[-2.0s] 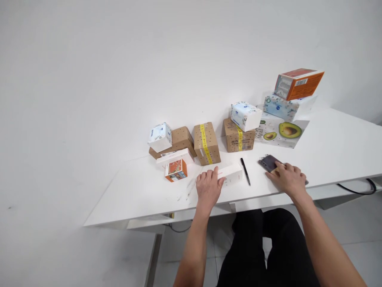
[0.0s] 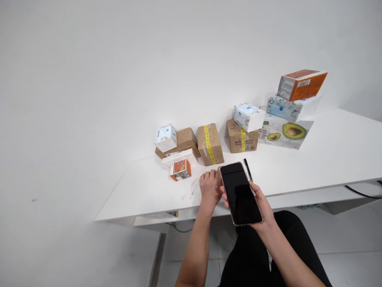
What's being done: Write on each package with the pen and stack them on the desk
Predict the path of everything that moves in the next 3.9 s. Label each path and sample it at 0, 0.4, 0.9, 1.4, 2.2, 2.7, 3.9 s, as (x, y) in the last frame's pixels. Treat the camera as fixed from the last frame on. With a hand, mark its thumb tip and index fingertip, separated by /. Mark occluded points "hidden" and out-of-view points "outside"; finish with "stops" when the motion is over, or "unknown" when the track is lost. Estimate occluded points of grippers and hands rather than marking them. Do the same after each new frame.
smartphone with illustrated case: (241, 194) (240, 193) (272, 179) (280, 176) (291, 172) stops
long flat white box: (227, 175) (227, 175) (227, 175) (228, 175) (213, 165) (209, 133) (212, 128)
white and blue tissue pack: (249, 117) (249, 117) (249, 117) (249, 117) (249, 117) (249, 117) (235, 152)
left hand: (219, 179)/(220, 170) (220, 178)/(220, 169) (227, 178)/(220, 168) (226, 177)/(220, 167) (202, 177)/(193, 167) (216, 145)/(214, 134) (222, 153)/(222, 144)
right hand: (245, 182)/(227, 182) (244, 182)/(226, 181) (274, 170)/(267, 169) unknown

